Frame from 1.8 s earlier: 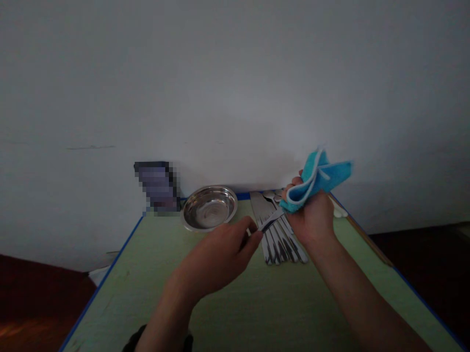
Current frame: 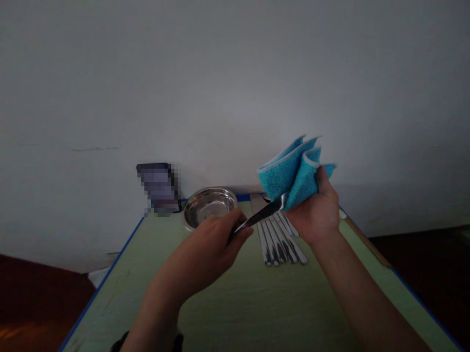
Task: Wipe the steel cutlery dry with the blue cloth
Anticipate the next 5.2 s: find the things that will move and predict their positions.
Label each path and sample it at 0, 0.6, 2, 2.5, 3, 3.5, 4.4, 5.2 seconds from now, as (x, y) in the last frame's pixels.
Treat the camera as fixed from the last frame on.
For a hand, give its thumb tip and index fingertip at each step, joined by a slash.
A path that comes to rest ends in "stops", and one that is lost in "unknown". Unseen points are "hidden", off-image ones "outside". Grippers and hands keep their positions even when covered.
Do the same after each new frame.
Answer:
blue cloth: (295, 174) (287, 176) hidden (263, 188) (308, 168) (266, 203) (293, 250) (285, 248)
steel table knife: (273, 206) (270, 208) (245, 217) (247, 205) (279, 203) (251, 188) (255, 237) (258, 224)
left hand: (252, 229)/(247, 233) (251, 226)/(241, 238) (241, 227)/(236, 239) (247, 215)/(246, 227) (254, 243)/(259, 255) (215, 200)/(216, 216) (225, 238)/(215, 254) (225, 214)/(226, 225)
right hand: (320, 165)/(302, 160) (309, 165)/(293, 162) unknown

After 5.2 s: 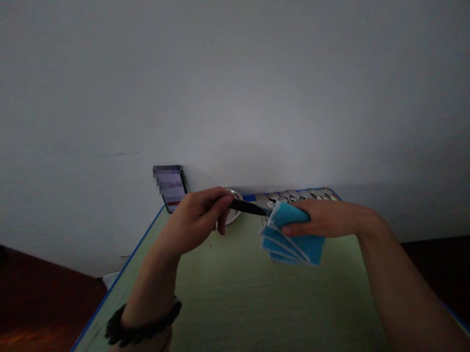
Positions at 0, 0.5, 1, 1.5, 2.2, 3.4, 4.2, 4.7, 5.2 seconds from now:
blue cloth: (292, 237) (295, 237) (282, 230) (300, 242) (296, 250) (304, 251) (296, 258) (296, 259) (297, 248)
steel table knife: (264, 212) (267, 212) (260, 209) (263, 214) (256, 221) (263, 224) (254, 234) (253, 235) (255, 207)
left hand: (233, 201)/(234, 213) (232, 199)/(232, 213) (231, 198)/(232, 213) (224, 198)/(217, 215) (243, 216)/(242, 229) (234, 223)/(233, 232) (244, 228)/(244, 238) (248, 228)/(248, 240) (223, 190)/(217, 187)
right hand: (285, 234)/(283, 229) (292, 232)/(283, 218) (278, 229)/(275, 217) (289, 229)/(280, 220) (275, 227)/(271, 224) (282, 229)/(278, 227) (272, 238)/(267, 232) (272, 237)/(270, 233) (278, 222)/(276, 225)

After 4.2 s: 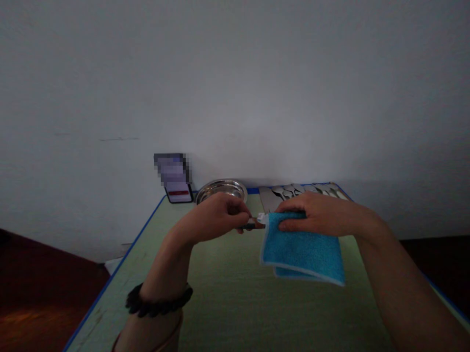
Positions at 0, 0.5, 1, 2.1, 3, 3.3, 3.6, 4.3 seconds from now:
blue cloth: (303, 249) (303, 251) (304, 239) (274, 170) (271, 174) (278, 171) (281, 179) (334, 169)
steel table knife: (260, 225) (259, 225) (262, 198) (282, 178) (281, 187) (286, 186) (286, 208) (300, 197)
left hand: (250, 218)/(250, 229) (255, 218)/(254, 230) (229, 179)/(223, 175) (276, 206)/(272, 222) (279, 212)/(271, 227) (274, 204)/(268, 224) (279, 239)/(262, 264) (288, 215)/(284, 231)
right hand: (279, 229)/(273, 224) (279, 228)/(276, 224) (286, 213)/(282, 216) (284, 168)/(283, 168) (273, 179)/(274, 182) (287, 171)/(278, 168) (295, 167)/(280, 168) (328, 155)/(330, 160)

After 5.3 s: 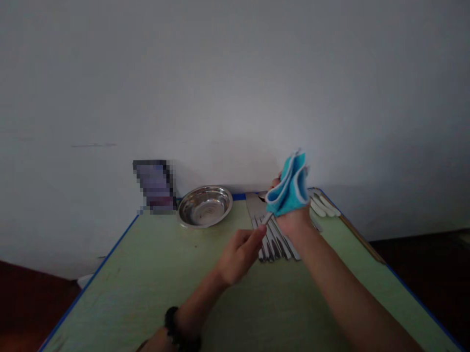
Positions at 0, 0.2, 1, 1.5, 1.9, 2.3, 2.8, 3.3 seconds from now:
blue cloth: (255, 202) (243, 208) (268, 201) (259, 207) (229, 193) (232, 190) (235, 194) (237, 190)
steel table knife: (269, 214) (247, 222) (254, 228) (249, 232) (236, 220) (239, 222) (240, 223) (238, 219)
left hand: (265, 224)/(250, 252) (244, 236)/(237, 263) (247, 247)/(236, 273) (248, 245)/(237, 274) (237, 234)/(234, 263) (238, 237)/(236, 264) (239, 237)/(236, 264) (236, 233)/(235, 262)

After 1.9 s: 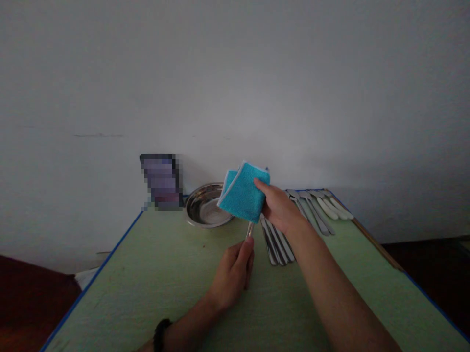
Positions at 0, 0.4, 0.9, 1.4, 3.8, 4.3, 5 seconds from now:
blue cloth: (245, 193) (249, 190) (251, 193) (252, 189) (253, 194) (267, 190) (282, 189)
steel table knife: (252, 221) (256, 223) (257, 224) (254, 221) (254, 224) (258, 222) (267, 225)
left hand: (253, 236)/(251, 267) (255, 240)/(253, 268) (256, 239)/(253, 268) (253, 235)/(252, 266) (255, 236)/(251, 267) (254, 236)/(250, 269) (263, 244)/(264, 266)
right hand: (254, 179)/(248, 181) (268, 166)/(253, 172) (257, 180)/(256, 180) (270, 177)/(258, 174) (265, 178)/(256, 184) (272, 176)/(262, 182) (279, 175)/(276, 179)

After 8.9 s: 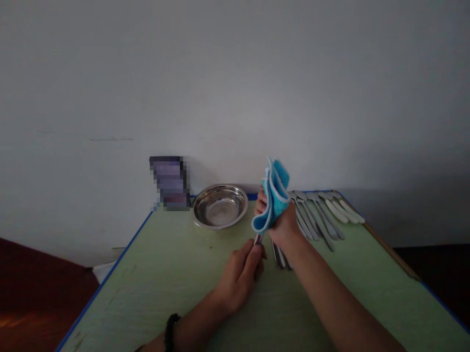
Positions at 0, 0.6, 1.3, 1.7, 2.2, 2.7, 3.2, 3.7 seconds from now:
blue cloth: (272, 197) (293, 188) (286, 191) (272, 196) (302, 185) (273, 185) (292, 186) (254, 204)
steel table knife: (261, 233) (275, 230) (274, 227) (267, 213) (276, 218) (269, 211) (278, 219) (254, 214)
left hand: (260, 246)/(264, 262) (270, 297)/(281, 270) (270, 272)/(266, 242) (263, 255)/(268, 260) (259, 258)/(266, 265) (256, 239)/(263, 237) (264, 247)/(263, 268) (253, 237)/(252, 262)
right hand: (269, 181)/(269, 193) (285, 178)/(285, 178) (276, 180)/(277, 182) (268, 181)/(267, 187) (301, 172)/(291, 173) (282, 173)/(274, 174) (293, 168)/(292, 174) (258, 189)/(252, 202)

